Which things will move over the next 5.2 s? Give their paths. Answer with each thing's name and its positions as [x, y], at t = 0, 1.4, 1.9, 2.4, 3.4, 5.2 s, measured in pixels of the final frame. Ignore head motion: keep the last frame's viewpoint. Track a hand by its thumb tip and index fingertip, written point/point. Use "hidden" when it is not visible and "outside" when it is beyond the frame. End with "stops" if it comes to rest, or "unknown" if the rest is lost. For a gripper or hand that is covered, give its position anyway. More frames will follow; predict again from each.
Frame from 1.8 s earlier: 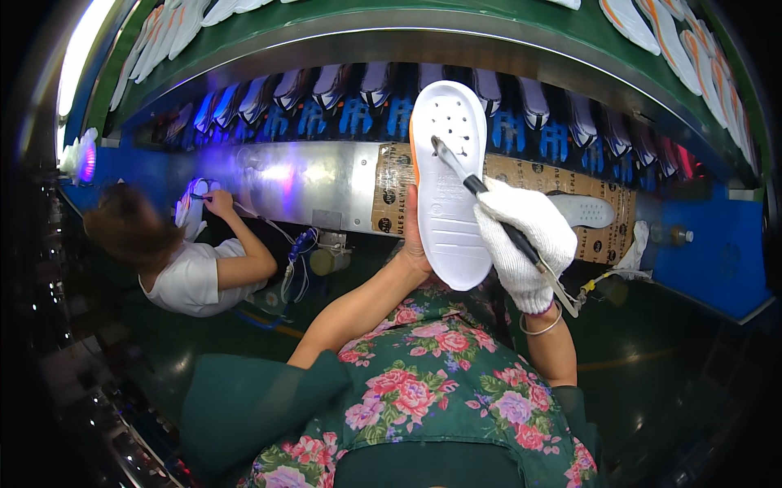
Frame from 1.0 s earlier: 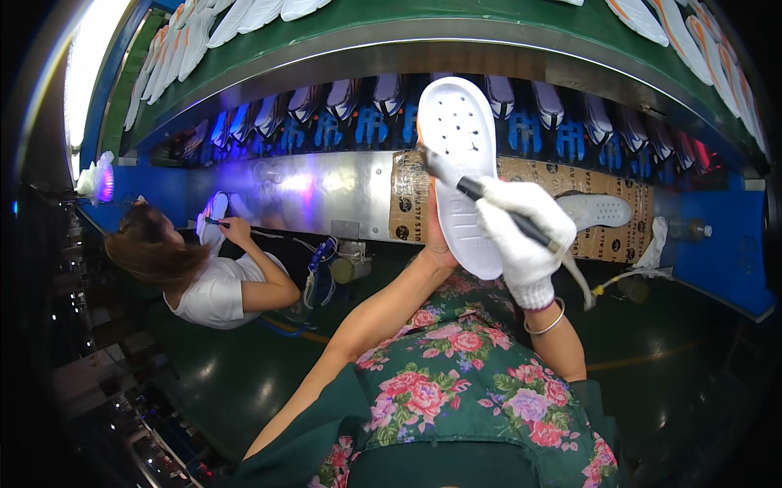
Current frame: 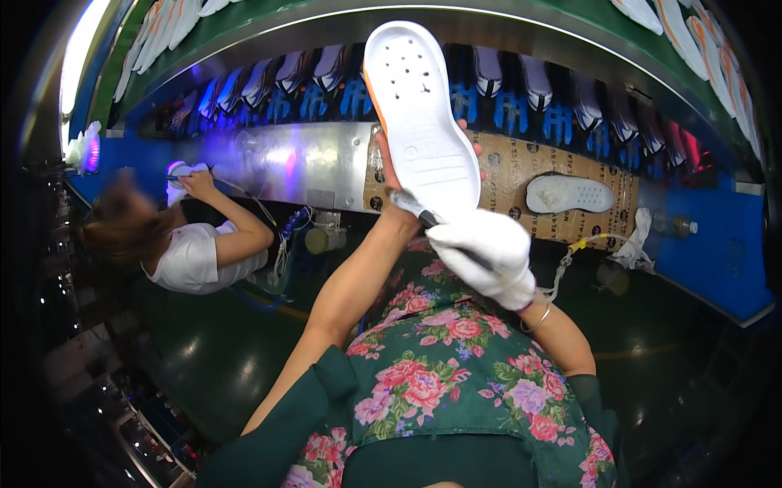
glue brush with tube: [429, 220] [419, 232] [449, 195] [468, 192] [491, 190] [519, 162]
white sole with orange stripe: [419, 124] [482, 149] [449, 125] [426, 143] hidden outside
white sole with orange stripe: hidden hidden hidden outside hidden [268, 118]
left hand: [366, 134]/[453, 117] [395, 117]/[467, 130] [394, 105]/[457, 110] [369, 135]/[442, 130] outside [191, 115]/[186, 97]
right hand: [448, 243]/[440, 228] [435, 266]/[420, 251] [465, 215]/[464, 200] [497, 202]/[498, 186] [503, 197]/[505, 188] [545, 164]/[544, 149]

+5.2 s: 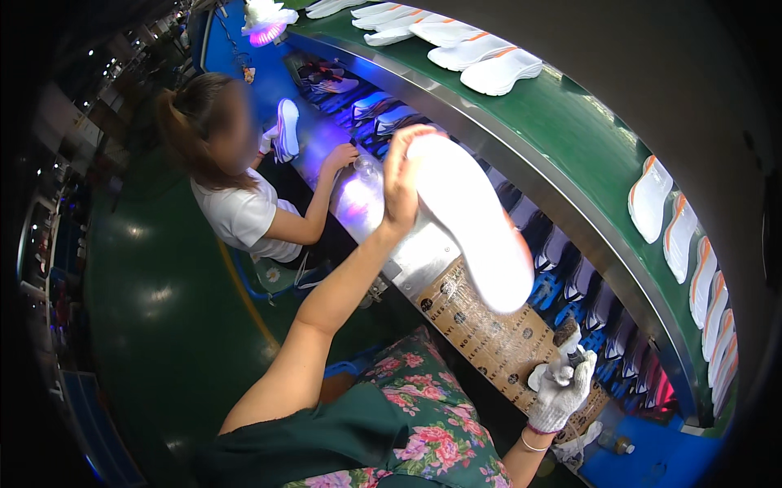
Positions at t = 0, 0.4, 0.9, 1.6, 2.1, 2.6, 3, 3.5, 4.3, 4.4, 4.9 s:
glue brush with tube: [566, 354] [513, 336] [541, 323] [496, 325] [508, 319] [477, 334] [476, 333] [491, 331] [571, 296] [563, 297] [567, 305]
white sole with orange stripe: [472, 220] [468, 345] [497, 327] [491, 302] [486, 270] [492, 255] [515, 271] [520, 306] [531, 240] [526, 270] [518, 319]
left hand: [427, 156]/[433, 137] [476, 294]/[498, 309] [479, 297]/[523, 331] [472, 276]/[511, 294] [462, 245]/[515, 289] [468, 229]/[514, 281] [499, 232]/[534, 279] [535, 275]/[526, 293] [492, 214]/[549, 232] [492, 253]/[540, 266] [494, 311]/[525, 318]
right hand: [579, 364]/[583, 354] [522, 351]/[530, 341] [539, 338]/[551, 329] [500, 347]/[507, 337] [498, 345]/[504, 333] [474, 360]/[478, 348] [471, 358]/[474, 347] [483, 356]/[487, 344] [583, 310]/[585, 295] [576, 316]/[581, 299] [544, 338]/[563, 320]

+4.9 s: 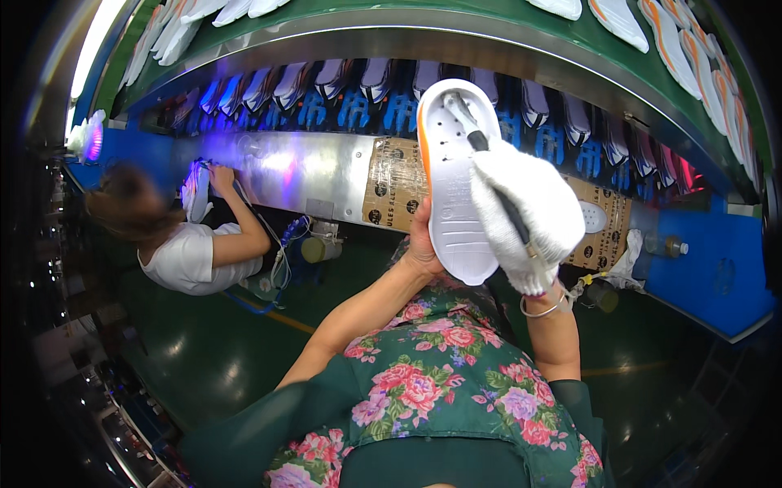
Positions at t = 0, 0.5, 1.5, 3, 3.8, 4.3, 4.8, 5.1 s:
glue brush with tube: [478, 142] [442, 167] [424, 208] [406, 236] [500, 206] [512, 197] [482, 200] [472, 193]
white sole with orange stripe: [459, 183] [447, 168] [418, 130] [460, 150] [418, 144] outside outside outside
white sole with orange stripe: hidden outside outside outside outside outside [277, 4] [254, 21]
left hand: [419, 194]/[469, 177] [407, 176]/[467, 161] [369, 140]/[449, 123] [375, 122]/[458, 132] [352, 165]/[434, 139] outside [291, 18]/[286, 14] [228, 76]/[211, 69]
right hand: [478, 197]/[482, 164] [466, 201]/[470, 182] [436, 241]/[428, 226] [427, 253]/[423, 241] [516, 218]/[518, 204] [525, 206]/[527, 195] [496, 204]/[497, 194] [490, 199]/[491, 187]

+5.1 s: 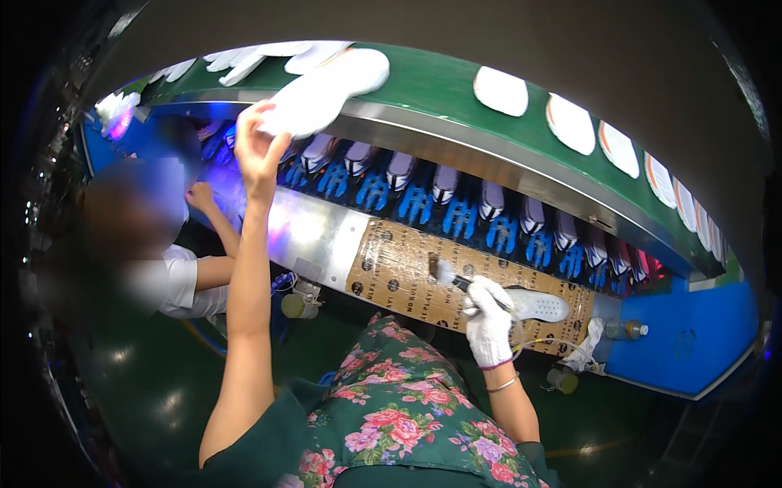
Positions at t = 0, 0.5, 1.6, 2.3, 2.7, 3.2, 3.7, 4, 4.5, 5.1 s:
glue brush with tube: [462, 283] [410, 289] [430, 262] [395, 295] [387, 288] [373, 310] [373, 316] [415, 299] [427, 283] [425, 269]
white sole with orange stripe: [324, 93] [378, 314] [399, 289] [377, 251] [363, 233] [395, 234] [412, 271] [404, 266] [405, 274] [402, 265]
left hand: [280, 130]/[267, 116] [371, 242]/[393, 247] [362, 259]/[432, 267] [328, 234]/[408, 247] [326, 217]/[394, 232] [353, 200]/[423, 223] [422, 238]/[431, 256] [405, 227]/[435, 243] [397, 265]/[421, 265] [370, 260]/[426, 250]
right hand: [477, 290]/[479, 280] [427, 301]/[429, 286] [427, 292]/[429, 277] [402, 319]/[396, 303] [391, 319]/[382, 307] [383, 337]/[375, 327] [389, 332]/[382, 322] [428, 305]/[427, 294] [440, 294]/[442, 285] [430, 293]/[433, 279]

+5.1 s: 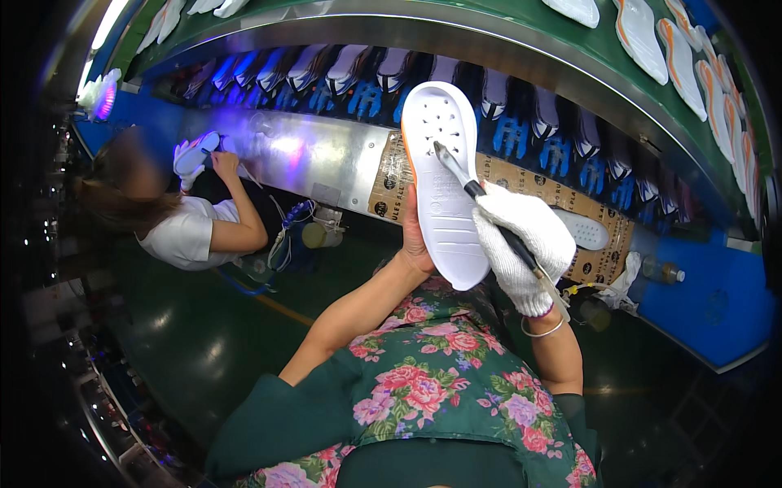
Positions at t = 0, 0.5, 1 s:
glue brush with tube: [474, 190] [461, 175] [476, 169]
white sole with orange stripe: [445, 185] [461, 187] [442, 162]
left hand: [402, 180]/[468, 167] [423, 186]/[478, 176] [402, 160]/[465, 147]
right hand: [481, 220]/[485, 203] [472, 211]/[476, 185] [478, 203]/[482, 183]

